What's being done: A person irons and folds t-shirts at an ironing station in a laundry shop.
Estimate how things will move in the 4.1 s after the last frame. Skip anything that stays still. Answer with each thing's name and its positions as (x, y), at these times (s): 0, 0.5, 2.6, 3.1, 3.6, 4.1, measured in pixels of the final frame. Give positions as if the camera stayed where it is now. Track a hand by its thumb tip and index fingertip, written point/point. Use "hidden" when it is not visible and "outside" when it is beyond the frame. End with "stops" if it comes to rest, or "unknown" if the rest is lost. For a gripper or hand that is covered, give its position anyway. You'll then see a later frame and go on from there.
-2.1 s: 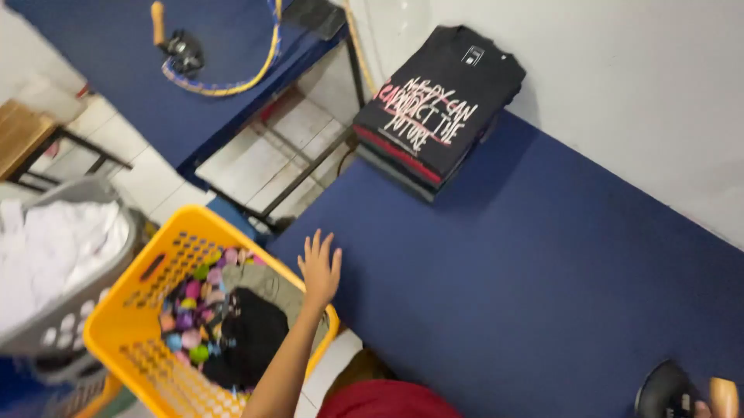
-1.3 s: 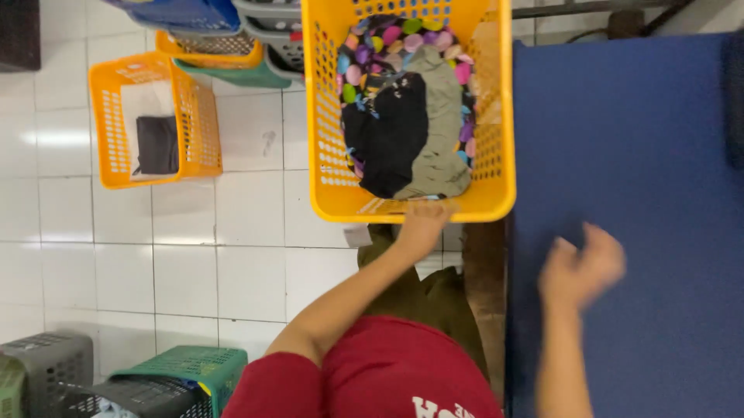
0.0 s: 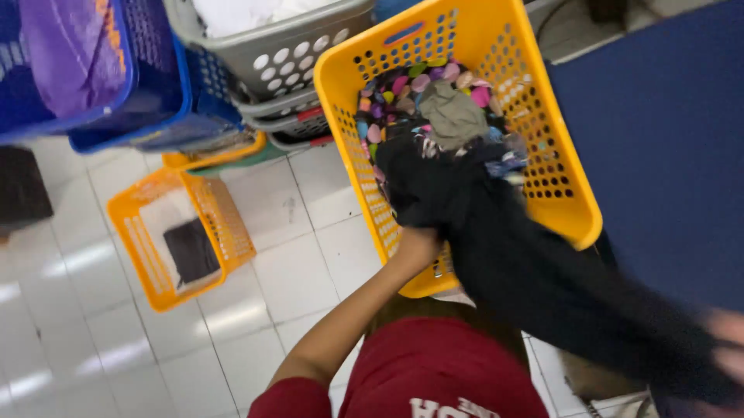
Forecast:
black REDCABLE graphic t-shirt: (523, 261) outside hidden hidden outside outside
left hand: (454, 235)/(454, 217) outside unknown
right hand: (622, 358)/(610, 321) outside unknown

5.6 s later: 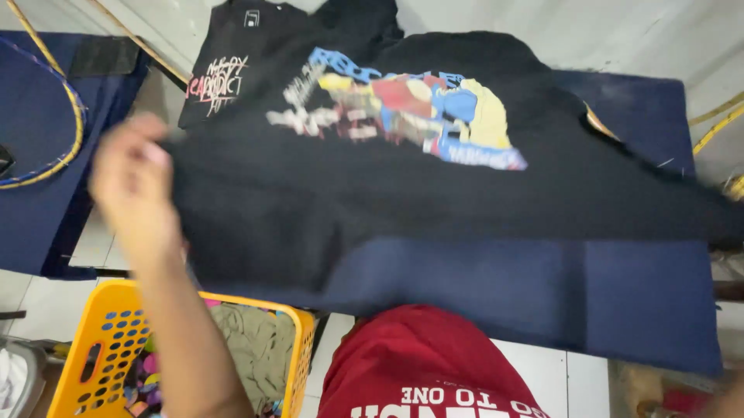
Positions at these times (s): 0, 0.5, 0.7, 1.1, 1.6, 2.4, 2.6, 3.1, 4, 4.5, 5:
black REDCABLE graphic t-shirt: (407, 139) (430, 178) (433, 190) (436, 195) (442, 200) (459, 200) (457, 197) (451, 189) (449, 206) (435, 195) (445, 191)
black steam iron with wooden handle: (600, 123) (600, 123) (600, 123) (600, 123) (630, 125) (598, 124) (592, 124) stops
left hand: (154, 145)/(160, 131) (309, 257)/(291, 247) (291, 267)/(283, 256) (358, 290)/(357, 277) (556, 315)/(552, 314) (581, 341)/(575, 327) (573, 311)/(569, 305) (347, 289)/(345, 289) (313, 308)/(304, 295) (331, 166)/(327, 161) (321, 151)/(316, 147)
right hand: (710, 257)/(734, 232) (547, 272)/(559, 268) (569, 289)/(578, 285) (599, 240)/(605, 230) (623, 122)/(631, 95) unknown

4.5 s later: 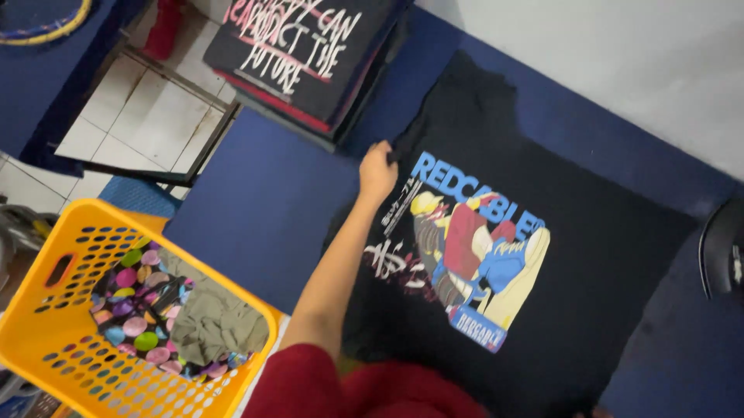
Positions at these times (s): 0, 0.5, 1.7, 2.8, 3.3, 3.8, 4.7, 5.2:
black REDCABLE graphic t-shirt: (494, 255) (504, 257) (498, 256) (484, 255) (490, 263) (482, 249) (481, 259) (480, 260)
left hand: (389, 161)/(387, 151) (384, 133)/(381, 126) (455, 44)/(461, 22) (316, 307)/(301, 293) (349, 331)/(353, 325) (350, 347)/(367, 341) (587, 298)/(598, 291) (644, 244)/(670, 213)

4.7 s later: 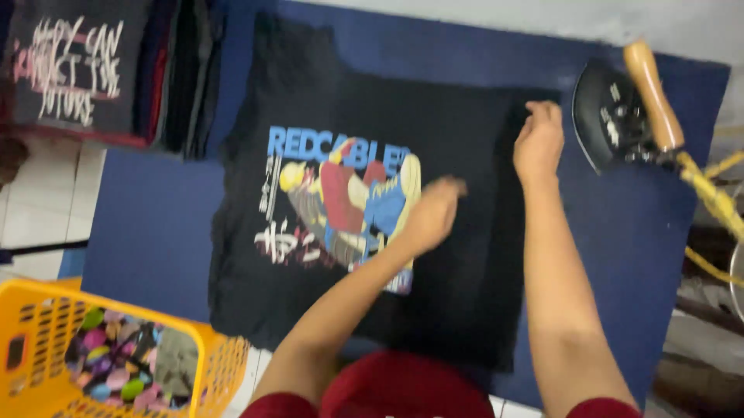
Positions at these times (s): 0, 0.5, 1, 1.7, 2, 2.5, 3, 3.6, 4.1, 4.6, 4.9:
black steam iron with wooden handle: (622, 114) (622, 114) (627, 114) (528, 114) (480, 124) (373, 112) (289, 119) (274, 153) (268, 185) (229, 251) (276, 269)
left hand: (460, 209)/(470, 199) (509, 137)/(518, 97) (539, 118)/(545, 77) (251, 150)/(243, 122) (249, 149)/(242, 123) (254, 147)/(246, 124) (235, 165)/(231, 143) (221, 232)/(212, 235) (196, 245)/(192, 236) (228, 333)/(214, 326) (212, 339)/(212, 343)
right hand: (533, 123)/(529, 108) (541, 106)/(542, 98) (642, 78)/(647, 106) (522, 92)/(547, 109) (476, 108)/(500, 116) (356, 98)/(379, 96) (254, 104)/(281, 97) (243, 148)/(267, 144) (237, 192)/(262, 178) (187, 271)/(217, 252) (237, 295)/(273, 275)

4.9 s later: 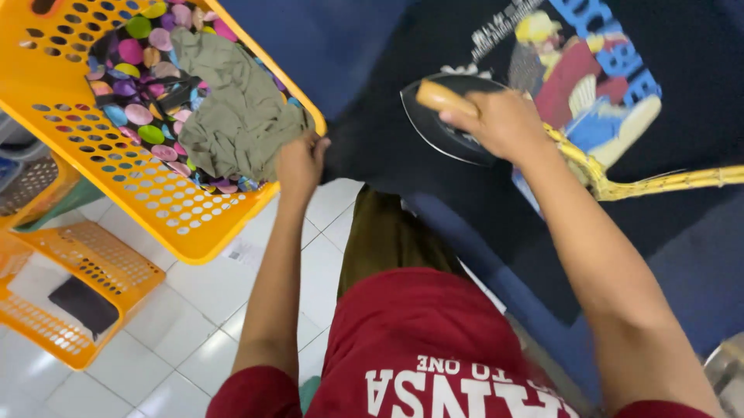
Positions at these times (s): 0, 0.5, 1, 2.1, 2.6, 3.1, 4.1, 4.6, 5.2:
black REDCABLE graphic t-shirt: (575, 116) (574, 138) (564, 127) (540, 134) (541, 136) (535, 124) (519, 173) (546, 147) (541, 146)
black steam iron with wooden handle: (459, 116) (548, 284) (508, 252) (640, 166) outside stops
left hand: (326, 141)/(319, 145) (303, 114)/(297, 118) (307, 122)/(301, 118) (378, 50)/(364, 43) (362, 65)/(342, 71) (328, 116)/(340, 122) (295, 186)/(291, 200) (385, 60)/(376, 58) (364, 90)/(361, 80)
right hand: (441, 115)/(472, 121) (558, 299)/(570, 290) (531, 250)/(537, 253) (730, 140)/(711, 175) outside (556, 313)/(557, 321) (539, 362)/(549, 353) (630, 305)/(646, 306) (593, 307)/(586, 313)

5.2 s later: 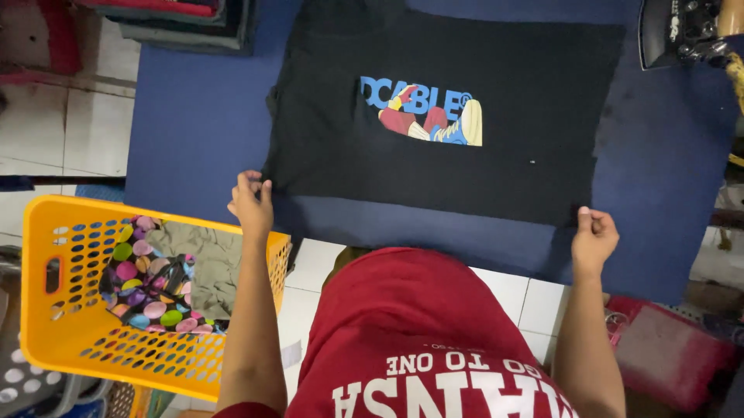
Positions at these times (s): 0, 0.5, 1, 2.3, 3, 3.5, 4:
black REDCABLE graphic t-shirt: (442, 116) (441, 111) (407, 97) (391, 95) (431, 105) (416, 109) (406, 106)
left hand: (266, 183)/(259, 178) (274, 181)/(248, 169) (273, 179)/(255, 169) (274, 190)/(270, 190) (352, 115)/(336, 79) (306, 135)/(306, 130) (265, 131)/(242, 100)
right hand: (587, 207)/(586, 217) (596, 210)/(619, 211) (378, 86)/(378, 70) (278, 122)/(269, 115) (364, 95)/(362, 82) (346, 197)/(333, 177) (355, 138)/(363, 130)

